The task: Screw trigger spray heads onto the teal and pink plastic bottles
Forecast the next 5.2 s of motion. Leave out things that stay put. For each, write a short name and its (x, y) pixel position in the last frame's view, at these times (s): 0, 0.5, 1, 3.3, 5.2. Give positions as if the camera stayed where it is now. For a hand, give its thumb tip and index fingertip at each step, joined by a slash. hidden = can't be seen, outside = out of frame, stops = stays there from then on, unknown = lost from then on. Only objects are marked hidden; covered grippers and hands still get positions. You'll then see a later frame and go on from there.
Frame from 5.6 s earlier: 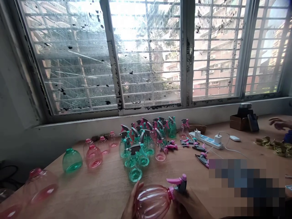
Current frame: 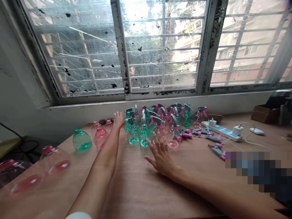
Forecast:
pink bottle without spray head: hidden hidden (111, 103) (168, 182) (169, 182)
pink and grey trigger spray head: hidden hidden hidden (204, 160) (195, 159)
pink and grey trigger spray head: (218, 151) (218, 151) (218, 151) (218, 151) (214, 144)
left hand: (126, 114)/(124, 111) (121, 112)/(119, 109) (95, 89)/(94, 87) unknown
right hand: (146, 156)/(146, 140) (168, 164)/(162, 153) (190, 137)/(184, 131) (208, 159)/(207, 156) (204, 143)/(205, 138)

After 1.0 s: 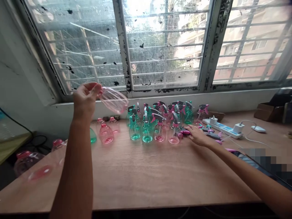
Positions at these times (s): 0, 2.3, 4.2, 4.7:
pink bottle without spray head: (114, 100) (168, 173) (169, 173) (162, 173)
pink and grey trigger spray head: hidden (201, 153) (193, 152) (193, 152)
pink and grey trigger spray head: (217, 146) (217, 146) (213, 139) (216, 134)
right hand: (190, 133)/(184, 127) (205, 152)/(205, 149) (203, 138)/(204, 134) (232, 129)/(225, 125)

